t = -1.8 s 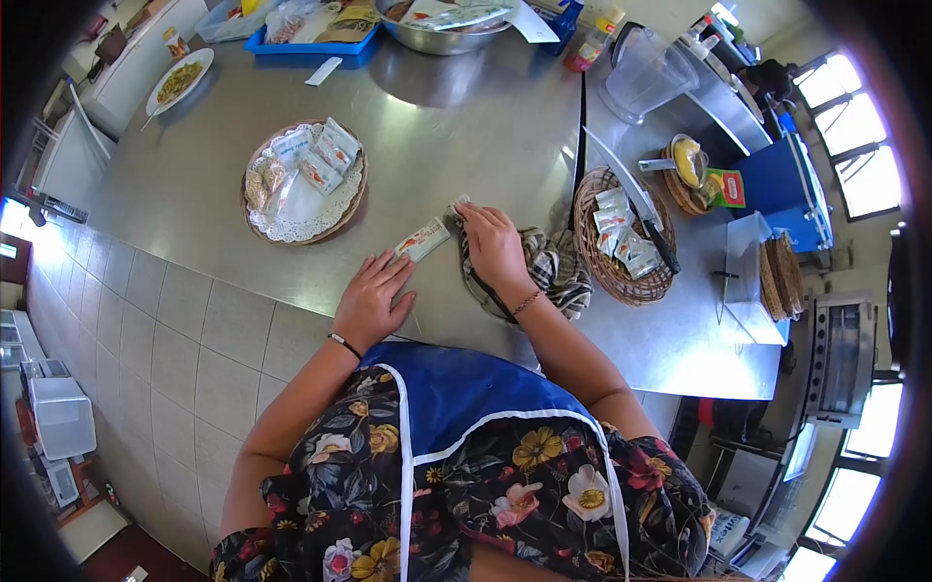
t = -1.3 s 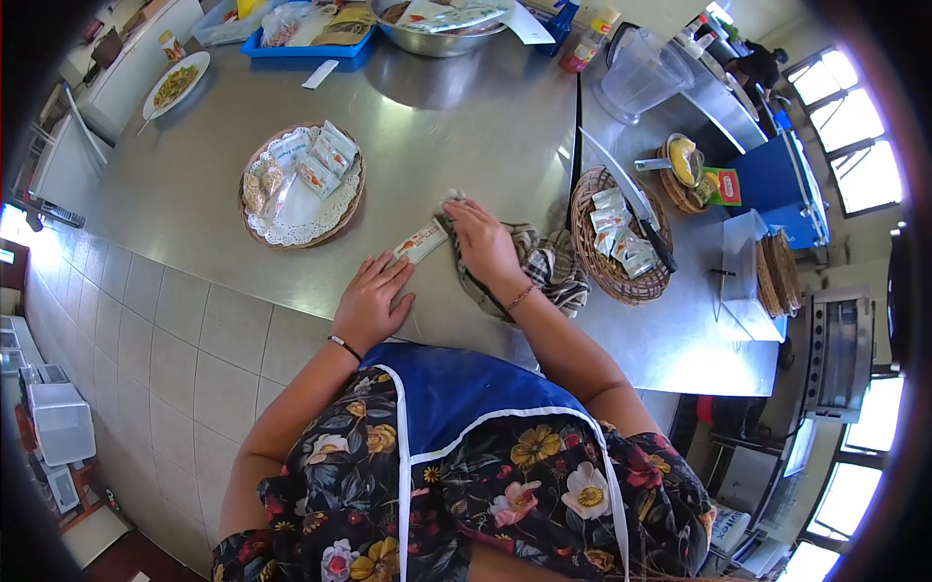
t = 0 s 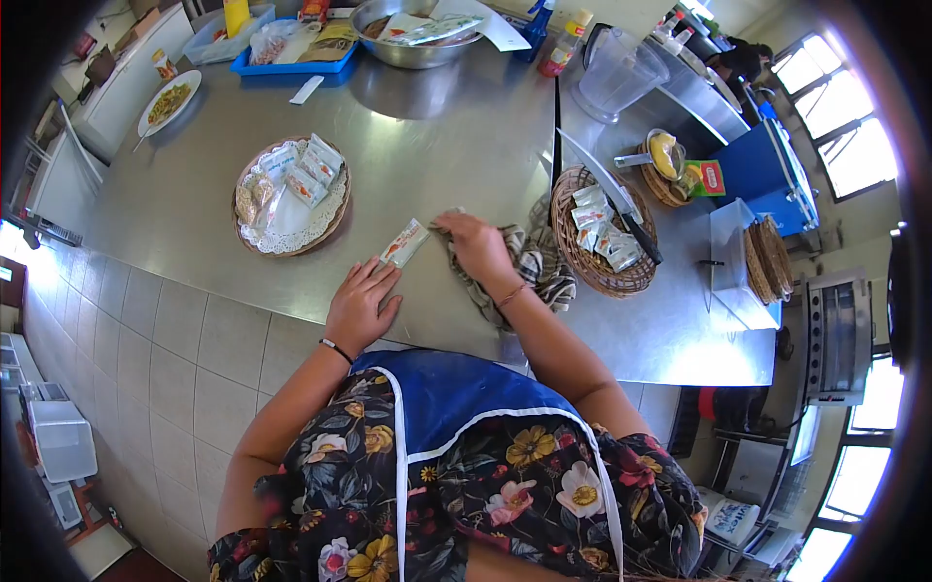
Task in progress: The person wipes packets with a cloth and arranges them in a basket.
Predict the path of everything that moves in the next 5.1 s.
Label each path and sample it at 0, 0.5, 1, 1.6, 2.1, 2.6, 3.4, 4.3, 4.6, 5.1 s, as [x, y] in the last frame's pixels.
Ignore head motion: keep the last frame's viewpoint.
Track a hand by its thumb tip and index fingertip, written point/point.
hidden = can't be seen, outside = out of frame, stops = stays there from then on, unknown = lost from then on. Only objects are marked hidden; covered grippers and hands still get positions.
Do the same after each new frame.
checkered cloth: [521, 271] [532, 273] [535, 277] [509, 265] [510, 263] [518, 266] [531, 274] [528, 274] [528, 268] [502, 271]
white sauce packet: [403, 243] [410, 243] [399, 232] [385, 233] [382, 236] [392, 235] [397, 236] [405, 252] [393, 257] [332, 231]
left hand: [397, 299]/[397, 271] [395, 271]/[396, 249] [384, 271]/[380, 240] [395, 282]/[388, 251] [394, 282]/[389, 250] [395, 282]/[388, 251] [381, 251]/[374, 232] [390, 269]/[390, 266] [368, 259]/[377, 251] [313, 239]/[317, 223]
right hand: [452, 237]/[436, 224] [460, 242]/[450, 229] [470, 228]/[464, 212] [408, 249]/[395, 224] [404, 246]/[389, 227] [421, 244]/[404, 224] [459, 233]/[448, 217] [441, 247]/[427, 225] [439, 248]/[433, 215] [333, 235]/[342, 223]

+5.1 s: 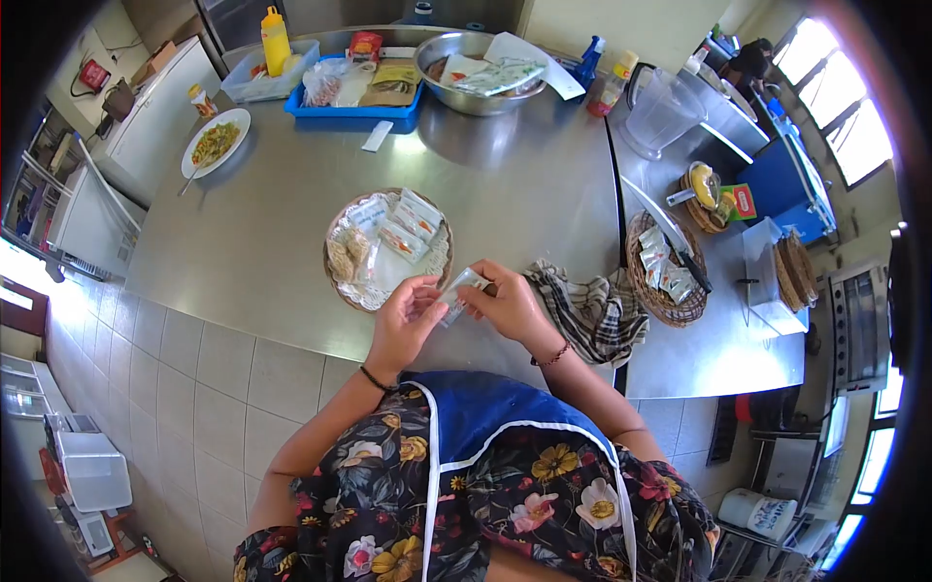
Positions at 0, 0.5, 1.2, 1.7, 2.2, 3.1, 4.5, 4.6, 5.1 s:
white sauce packet: [460, 294] [406, 250] [403, 236] [399, 244] stops
white sauce packet: hidden hidden hidden hidden [656, 263] [602, 280] [485, 280] stops
left hand: [440, 302]/[439, 285] [372, 258]/[371, 243] [391, 255]/[392, 239] [402, 268]/[394, 242] [507, 306]/[503, 286] [513, 320]/[512, 308] [492, 349]/[485, 305] [492, 345]/[482, 302] [489, 340]/[479, 299]
right hand: [460, 297]/[461, 284] [417, 257]/[426, 248] [406, 255]/[421, 241] [605, 264]/[606, 264] [657, 260]/[667, 263] [619, 268]/[620, 268] [529, 264]/[529, 237] [511, 305]/[503, 279] [522, 339]/[512, 313]

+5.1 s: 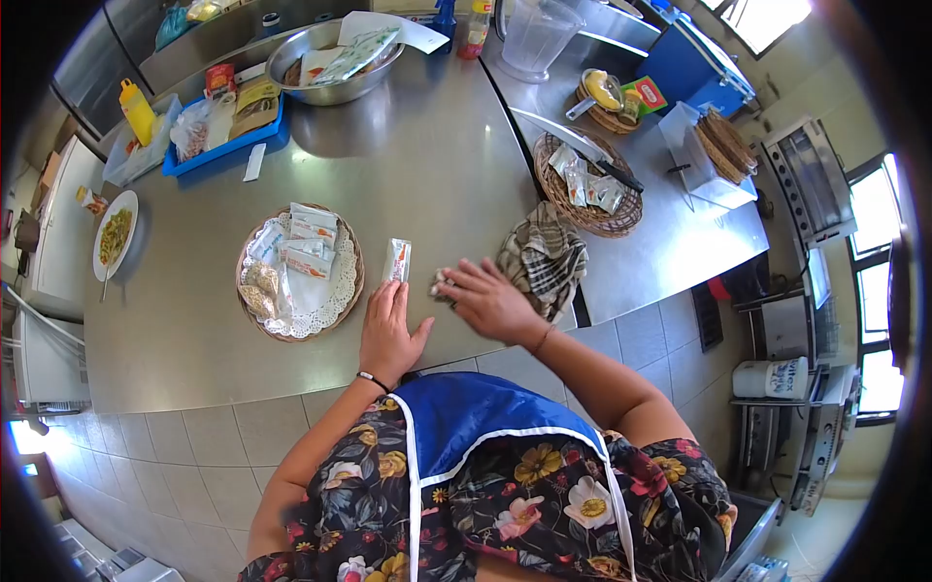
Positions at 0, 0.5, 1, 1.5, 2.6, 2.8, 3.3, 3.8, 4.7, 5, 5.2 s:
checkered cloth: [539, 262] [530, 250] [547, 251] [520, 256] [531, 261] [534, 261] [533, 259] [545, 268] [562, 264] stops
white sauce packet: [398, 262] [387, 260] [405, 259] [406, 257] [417, 257] [421, 276] [433, 297] [431, 292] [428, 283] [453, 284] [448, 290]
left hand: [428, 321]/[402, 284] [413, 315]/[390, 280] [415, 322]/[409, 286] [418, 324]/[417, 292] [414, 323]/[409, 286] [423, 325]/[421, 284] [422, 323]/[427, 288] [417, 324]/[427, 290] [433, 310]/[429, 296] [434, 291]/[430, 279] [446, 315]/[429, 299]
right hand: [461, 307]/[441, 285] [428, 272]/[410, 251] [526, 263]/[517, 255] [412, 275]/[394, 265] [433, 295]/[431, 288] [446, 300]/[442, 292] [430, 287]/[417, 265] [475, 319]/[470, 315] [508, 282]/[503, 273] [511, 266]/[506, 255] [514, 238]/[506, 222]

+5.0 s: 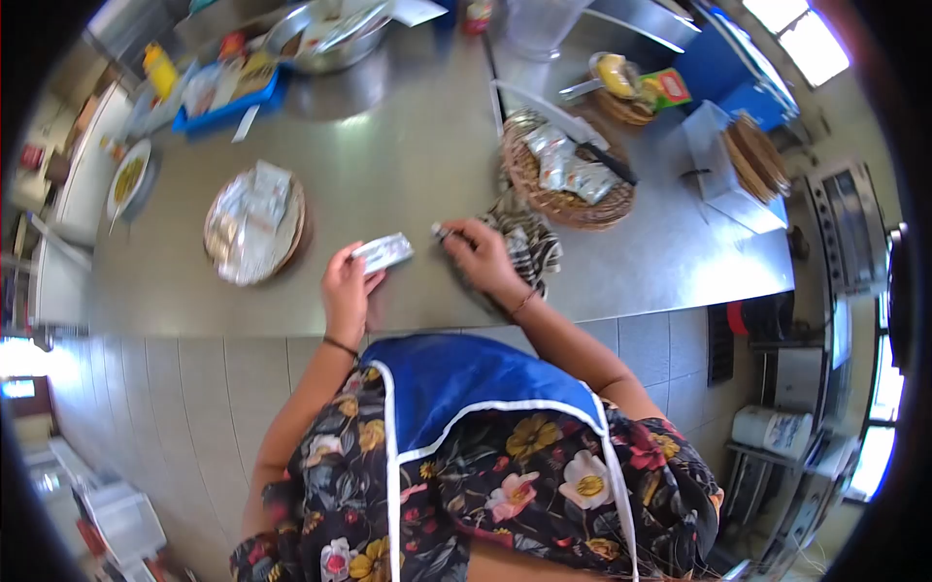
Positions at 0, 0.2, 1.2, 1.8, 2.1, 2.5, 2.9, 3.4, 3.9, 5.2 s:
checkered cloth: [521, 247] [522, 247] [491, 247] [499, 246] [521, 235] [517, 239] [516, 242] [510, 242] [512, 243] [495, 253]
white sauce packet: [383, 253] [382, 259] [374, 269] [368, 272] [376, 270] [392, 252] [392, 264] [385, 265] [363, 279] [260, 220]
left hand: [359, 257]/[361, 245] [372, 284]/[363, 266] [372, 309]/[369, 288] [371, 307]/[368, 284] [373, 304]/[368, 278] [389, 263]/[391, 228] [379, 281]/[369, 252] [375, 271]/[363, 253] [355, 274]/[346, 249] [242, 252]/[246, 239]
right hand: [446, 242]/[445, 231] [454, 213]/[450, 195] [369, 291]/[347, 277] [393, 279]/[370, 260] [447, 207]/[443, 192] [442, 215]/[439, 201] [438, 220]/[435, 205] [408, 267]/[390, 243] [396, 260]/[386, 233] [270, 221]/[281, 216]

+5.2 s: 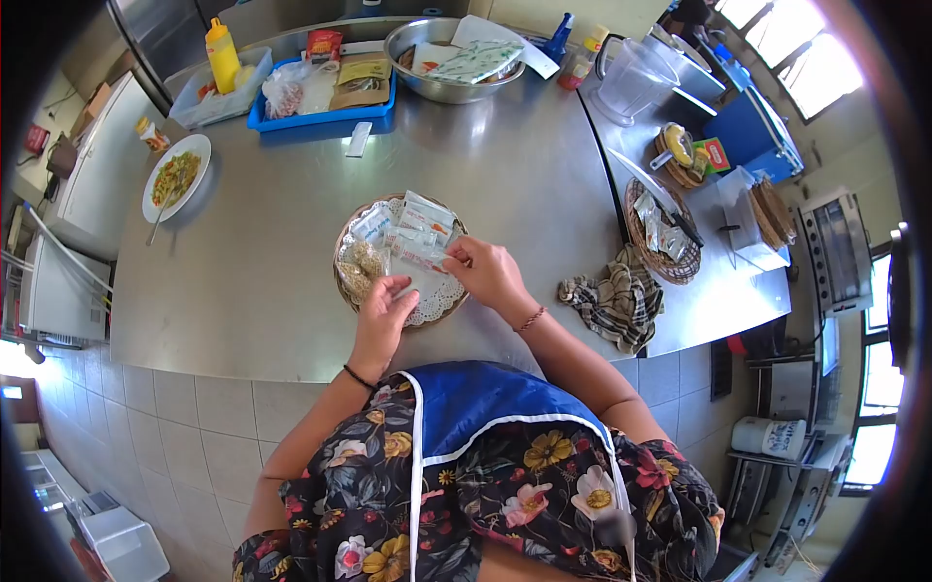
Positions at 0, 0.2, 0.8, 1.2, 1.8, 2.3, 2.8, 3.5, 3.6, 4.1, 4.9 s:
checkered cloth: [616, 301] [616, 301] [616, 301] [616, 301] [616, 301] [616, 301] [616, 301] [616, 301] [625, 301] [627, 299] [600, 281]
white sauce packet: [422, 258] [417, 253] [414, 248] [418, 238] [418, 255] stops
white sauce packet: hidden hidden hidden hidden hidden [657, 232] [653, 222] [563, 300] [559, 299] [575, 279] [511, 237]
left hand: [412, 293]/[407, 277] [413, 282]/[412, 269] [417, 274]/[405, 255] [428, 259]/[408, 240] [426, 270]/[399, 245] [545, 300]/[520, 265] [571, 310]/[547, 279] [539, 343]/[530, 325] [540, 344]/[530, 322] [560, 323]/[562, 292] [497, 250]/[489, 245]
right hand: [447, 262]/[453, 257] [431, 268]/[442, 250] [422, 262]/[433, 247] [423, 251]/[432, 230] [542, 243]/[543, 238] [657, 235]/[662, 239] [651, 236]/[659, 228] [584, 286]/[577, 265] [587, 307]/[580, 286] [603, 292]/[596, 282] [523, 310]/[518, 264]

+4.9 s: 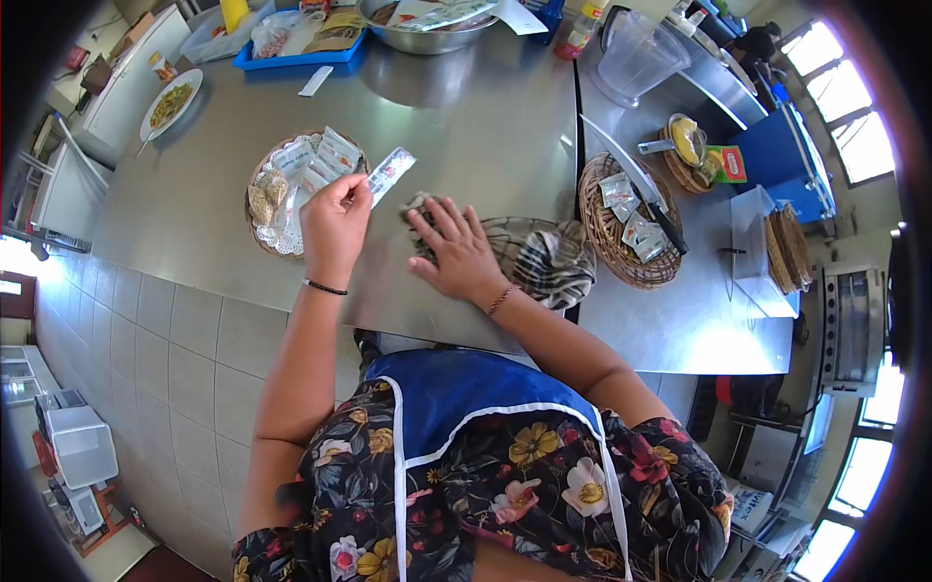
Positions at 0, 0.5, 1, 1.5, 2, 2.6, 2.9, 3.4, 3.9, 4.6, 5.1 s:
checkered cloth: [533, 259] [543, 241] [481, 251] [542, 276] [548, 273] [537, 255] [566, 259] [564, 266] [559, 264] [538, 260] [537, 259]
white sauce packet: [387, 173] [369, 196] [355, 210] [412, 226] [446, 261] [439, 263] [447, 264] [445, 263] [442, 262] [429, 271] hidden
left hand: [365, 184]/[363, 179] [346, 206]/[345, 200] [330, 224]/[329, 217] [394, 237]/[393, 231] [421, 282]/[427, 268] [425, 290]/[431, 275] [424, 288]/[430, 276] [424, 287]/[431, 274] [422, 287]/[428, 276] [414, 290]/[416, 283] [410, 288]/[413, 281]
right hand: [410, 263]/[415, 211] [454, 270]/[452, 226] [443, 355]/[424, 360] [525, 343]/[524, 324] [541, 281]/[526, 253] [464, 270]/[441, 260] [514, 254]/[494, 240] [514, 279]/[492, 260] [493, 276]/[470, 259] [448, 290]/[430, 275] [434, 280]/[419, 265]

